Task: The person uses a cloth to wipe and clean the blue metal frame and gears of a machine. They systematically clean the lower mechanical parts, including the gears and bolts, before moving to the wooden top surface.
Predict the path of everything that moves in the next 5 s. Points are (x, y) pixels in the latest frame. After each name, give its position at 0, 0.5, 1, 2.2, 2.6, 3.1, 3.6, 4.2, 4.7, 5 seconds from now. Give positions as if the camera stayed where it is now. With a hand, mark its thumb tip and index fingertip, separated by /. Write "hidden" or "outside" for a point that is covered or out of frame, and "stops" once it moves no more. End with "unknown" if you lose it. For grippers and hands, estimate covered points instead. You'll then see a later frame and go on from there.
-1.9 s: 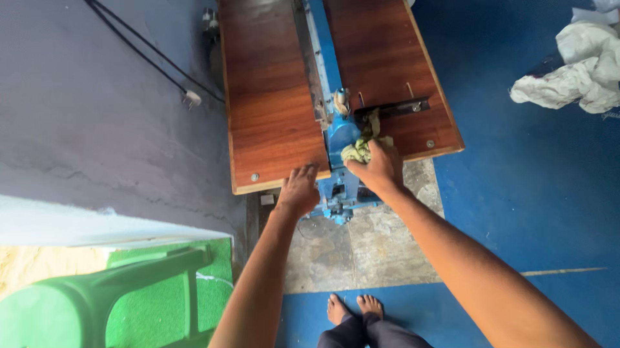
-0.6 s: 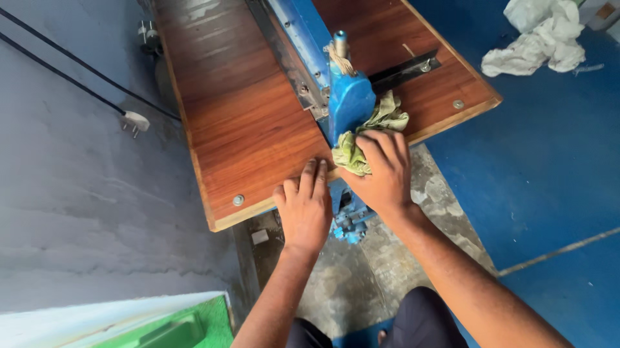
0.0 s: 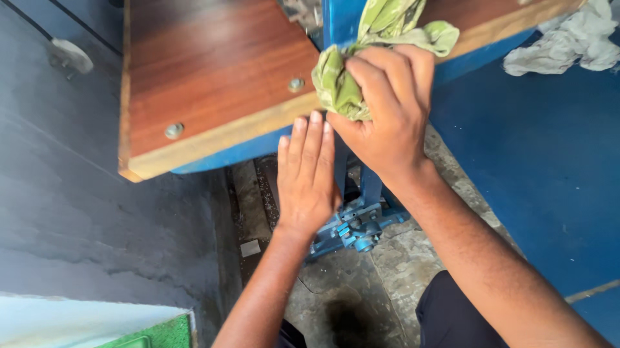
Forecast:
green patterned cloth: (373, 53) (403, 88) (454, 99) (354, 123) (422, 69) (405, 129) (367, 203) (375, 204) (382, 142) (362, 145)
left hand: (324, 168)/(324, 123) (304, 182)/(295, 143) (314, 188)/(309, 141) (328, 170)/(323, 157) (400, 154)/(394, 129) (373, 144)/(377, 124) (343, 196)/(344, 185) (343, 208)/(342, 197) (332, 168)/(334, 164) (337, 161)/(323, 145)
right hand: (333, 90)/(349, 59) (339, 108)/(360, 97) (402, 120)/(448, 84) (326, 155)/(326, 138) (431, 85)/(452, 64) (409, 118)/(423, 98) (373, 201)/(374, 188) (379, 210)/(383, 195) (376, 143)/(399, 115) (344, 159)/(354, 142)

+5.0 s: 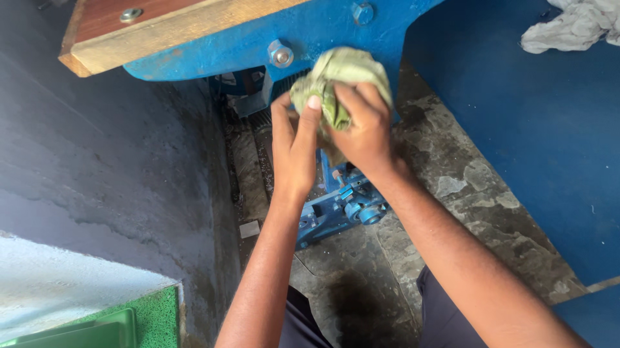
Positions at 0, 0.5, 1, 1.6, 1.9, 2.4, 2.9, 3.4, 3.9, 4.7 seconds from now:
green patterned cloth: (339, 87) (334, 166) (302, 173) (309, 200) (304, 209) (282, 219) (277, 224) (314, 200) (318, 213) (311, 214)
left hand: (313, 102)/(303, 95) (321, 163)/(314, 163) (269, 162)/(275, 156) (284, 202)/(284, 197) (278, 215)/(274, 211) (252, 226)/(250, 225) (252, 237)/(250, 234) (306, 201)/(295, 196) (318, 208)/(313, 198) (314, 223)/(317, 216)
right hand: (323, 105)/(329, 82) (323, 184)/(325, 161) (288, 203)/(290, 171) (295, 229)/(296, 197) (294, 232)/(289, 208) (274, 239)/(264, 222) (278, 249)/(263, 235) (309, 230)/(307, 203) (366, 196)/(365, 196) (359, 190)/(364, 193)

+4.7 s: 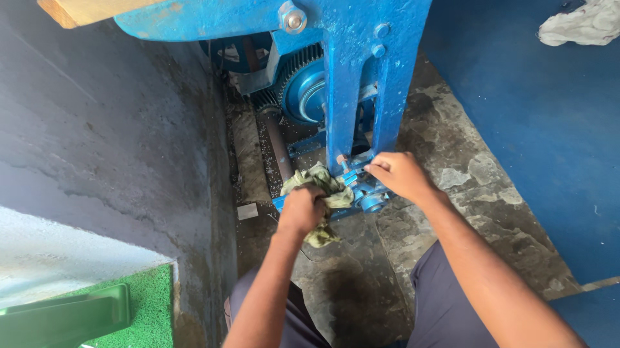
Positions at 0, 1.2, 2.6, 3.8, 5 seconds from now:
green patterned cloth: (318, 193) (330, 206) (325, 190) (332, 191) (350, 181)
left hand: (320, 202)/(323, 195) (327, 198)/(335, 184) (346, 219)/(344, 186) (322, 205)/(324, 208) (341, 204)/(348, 185)
right hand: (369, 169)/(374, 172) (363, 179)/(360, 176) (373, 168)/(377, 165) (372, 175)/(377, 177) (371, 177)/(391, 173)

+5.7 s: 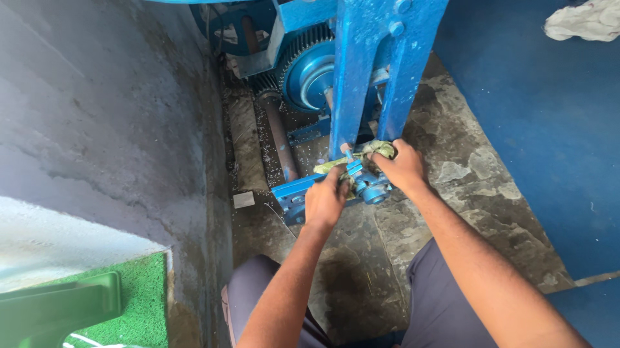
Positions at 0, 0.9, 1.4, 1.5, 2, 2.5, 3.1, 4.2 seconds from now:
green patterned cloth: (356, 159) (363, 162) (374, 162) (372, 159) (365, 151) (390, 156) (439, 168) (406, 166)
left hand: (346, 184)/(342, 169) (345, 176)/(348, 166) (342, 179)/(343, 169) (342, 178)/(342, 169) (343, 179)/(333, 177) (322, 164)/(319, 177) (325, 168)/(322, 179) (320, 162)/(319, 176)
right hand: (371, 157)/(388, 154) (375, 159)/(386, 156) (390, 155)/(405, 152) (381, 156)/(417, 144) (353, 164)/(399, 145) (394, 156)/(404, 142) (450, 159)/(446, 162) (410, 166)/(402, 162)

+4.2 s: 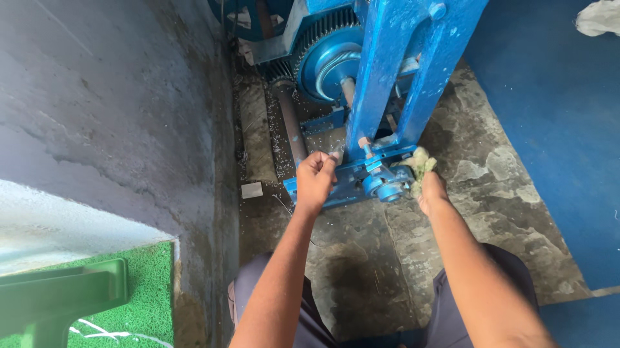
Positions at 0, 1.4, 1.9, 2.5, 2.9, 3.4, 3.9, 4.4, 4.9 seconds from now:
green patterned cloth: (419, 167) (417, 63) (402, 84) (379, 123) (379, 137) (419, 167) (400, 184) (383, 187) (362, 181)
left hand: (335, 155)/(333, 169) (378, 80)/(373, 81) (371, 75)/(369, 86) (353, 88)/(347, 86) (352, 119)/(358, 121) (365, 167)/(367, 174) (394, 241)/(386, 225) (379, 195)/(372, 190) (364, 187)/(369, 187)
right hand: (423, 167)/(416, 163) (413, 75)/(450, 33) (399, 92)/(423, 68) (380, 130)/(393, 114) (377, 144)/(378, 138) (421, 170)/(422, 165) (397, 186)/(395, 178) (384, 189)/(384, 184) (374, 190)/(373, 181)

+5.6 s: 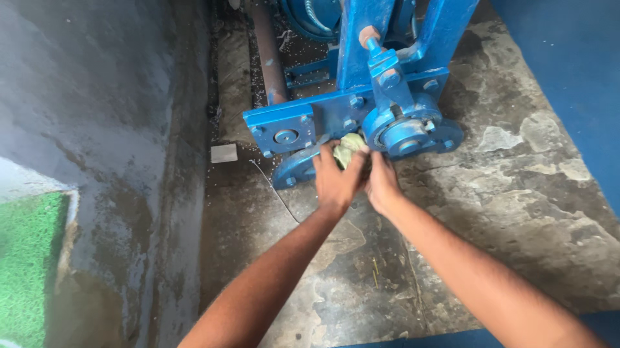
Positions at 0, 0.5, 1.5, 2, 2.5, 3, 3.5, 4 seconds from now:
green patterned cloth: (350, 150) (331, 134) (297, 160) (299, 171) (335, 167) (339, 167) (332, 167) (328, 178)
left hand: (357, 154)/(334, 143) (337, 138)/(304, 129) (270, 152)/(260, 150) (278, 183)/(275, 190) (321, 165)/(323, 173) (326, 164)/(328, 171) (314, 167)/(315, 171) (312, 172)/(314, 173)
right hand: (374, 147)/(361, 151) (343, 146)/(346, 136) (288, 191)/(283, 159) (301, 207)/(294, 184) (335, 183)/(345, 162) (346, 176)/(359, 162) (334, 181)/(337, 162) (334, 181)/(331, 173)

